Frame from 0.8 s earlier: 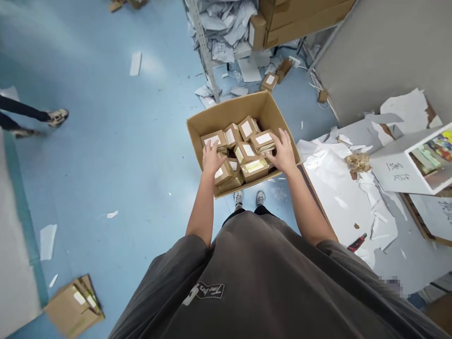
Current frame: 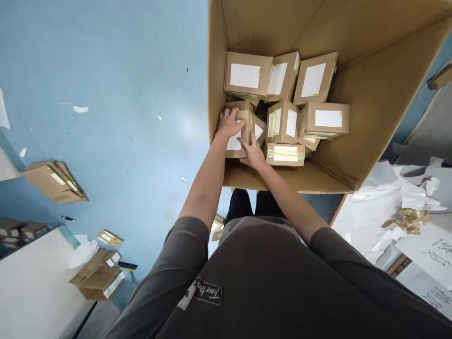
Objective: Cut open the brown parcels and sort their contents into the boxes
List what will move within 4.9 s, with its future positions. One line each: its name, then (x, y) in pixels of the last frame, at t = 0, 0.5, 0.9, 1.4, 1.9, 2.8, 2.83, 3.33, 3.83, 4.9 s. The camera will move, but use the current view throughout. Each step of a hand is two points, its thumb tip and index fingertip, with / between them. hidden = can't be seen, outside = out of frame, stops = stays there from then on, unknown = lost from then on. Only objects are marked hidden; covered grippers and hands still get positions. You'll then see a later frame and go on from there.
small brown taped parcel with white label: (237, 134) (253, 151) (250, 147) (271, 141) (336, 195) (326, 214) (326, 214) (337, 227) (335, 227) (341, 219)
left hand: (243, 122)/(238, 108) (260, 145)/(250, 127) (255, 143)/(242, 125) (284, 159)/(267, 124) (369, 245)/(405, 227) (328, 239)/(346, 238) (329, 238)/(346, 238) (357, 252)/(371, 251) (372, 260)/(379, 246) unknown
right hand: (238, 164)/(238, 137) (254, 179)/(253, 156) (232, 169)/(251, 148) (263, 184)/(283, 153) (330, 242)/(378, 239) (339, 243)/(347, 242) (336, 244)/(346, 242) (351, 259)/(357, 257) (368, 268)/(362, 260) (344, 254)/(352, 250)

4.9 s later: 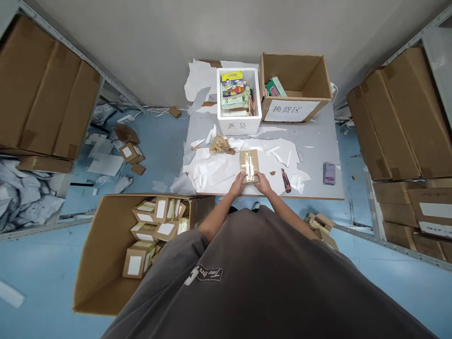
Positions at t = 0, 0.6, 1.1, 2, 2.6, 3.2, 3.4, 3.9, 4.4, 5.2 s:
small brown taped parcel with white label: (249, 166) (251, 173) (251, 172) (250, 170) (252, 167) (249, 173) (248, 175) (246, 175) (249, 173) (252, 172)
red and black utility knife: (286, 181) (286, 181) (286, 181) (286, 181) (286, 181) (286, 181) (286, 181) (285, 178) (284, 176) (252, 165)
right hand: (256, 184)/(253, 175) (257, 165)/(257, 160) (256, 184)/(255, 169) (257, 188)/(255, 174) (259, 165)/(262, 155) (257, 169)/(258, 158) (252, 171)/(251, 160) (276, 177)/(279, 166) (283, 181)/(285, 179) (251, 166)/(251, 164)

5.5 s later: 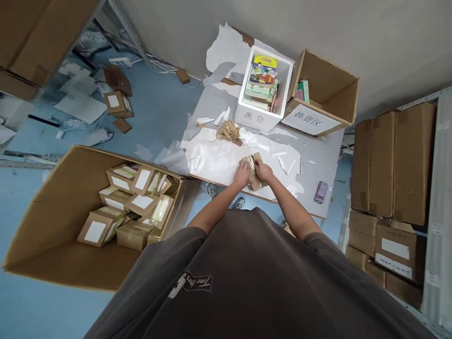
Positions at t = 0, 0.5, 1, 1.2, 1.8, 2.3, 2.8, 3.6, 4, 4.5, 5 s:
red and black utility knife: (256, 164) (255, 166) (263, 184) (267, 194) (278, 181) (278, 180) (276, 196) (278, 206) stops
left hand: (252, 182)/(250, 164) (252, 181)/(251, 164) (251, 182)/(249, 164) (253, 181)/(250, 163) (255, 186)/(246, 172) (255, 190)/(261, 181) (254, 191)/(259, 182) (252, 191)/(259, 180) stops
right hand: (255, 165)/(256, 162) (254, 172)/(256, 166) (261, 189)/(261, 186) (265, 198)/(265, 194) (265, 182)/(273, 178) (264, 180)/(272, 177) (269, 192)/(267, 195) (267, 193)/(266, 198) stops

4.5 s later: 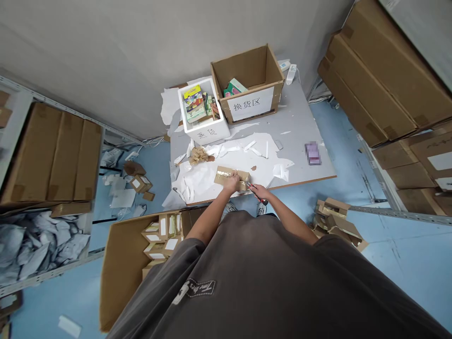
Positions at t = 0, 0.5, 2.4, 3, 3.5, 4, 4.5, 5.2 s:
red and black utility knife: (257, 193) (257, 193) (253, 179) (245, 165) (240, 154) (249, 174) (246, 170) (251, 180)
right hand: (248, 186)/(249, 190) (249, 187)/(251, 191) (256, 182)/(257, 178) unknown

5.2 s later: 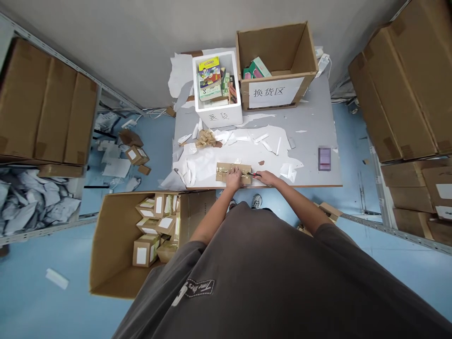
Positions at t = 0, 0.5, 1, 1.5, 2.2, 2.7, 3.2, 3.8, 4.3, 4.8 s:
red and black utility knife: (257, 175) (256, 175) (255, 176) (256, 178) (256, 180) (259, 185) (262, 181) (254, 176) (260, 174) (317, 172)
left hand: (242, 185)/(241, 173) (242, 185)/(241, 174) (242, 186)/(240, 175) (242, 187)/(240, 177) (241, 187)/(240, 177) (241, 184)/(240, 175) (241, 175)/(239, 162) (242, 171)/(240, 164) (246, 172)/(244, 164) (241, 168)/(239, 162)
right hand: (256, 177)/(257, 178) (254, 177)/(256, 180) (253, 178)/(254, 179) (250, 179)/(255, 182) (252, 181)/(254, 183) (256, 184)/(258, 186) (260, 181)/(260, 184) (253, 179)/(254, 176) (259, 176)/(263, 175) (306, 174)/(301, 183)

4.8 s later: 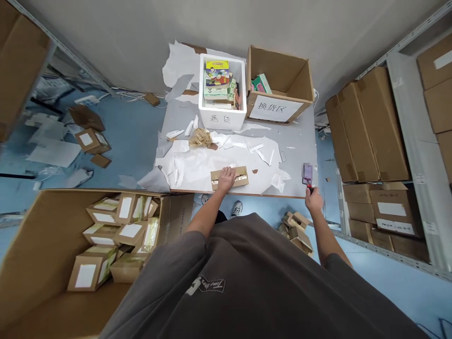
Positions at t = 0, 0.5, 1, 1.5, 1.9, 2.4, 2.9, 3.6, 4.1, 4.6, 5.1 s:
small brown taped parcel with white label: (230, 178) (228, 179) (228, 180) (227, 178) (231, 177) (232, 168) (226, 168) (233, 164) (236, 159) stops
red and black utility knife: (309, 186) (251, 183) (284, 180) (249, 171) (251, 177) (251, 174) (245, 177) (246, 177) (237, 150) (236, 150) hidden
left hand: (238, 176)/(235, 170) (237, 176)/(235, 170) (237, 177)/(235, 170) (234, 185)/(228, 173) (233, 186)/(220, 170) (230, 175)/(227, 171) (224, 176)/(218, 170) (234, 172)/(225, 155) (235, 172)/(229, 150) stops
right hand: (299, 187)/(294, 195) (247, 185)/(250, 184) (282, 181)/(283, 182) (239, 172)/(248, 172) (245, 171)/(246, 172) (247, 171)/(242, 165) (242, 173)/(239, 168) (242, 175)/(238, 167) (232, 151)/(234, 151) (233, 151)/(235, 152) (229, 160)/(233, 157)

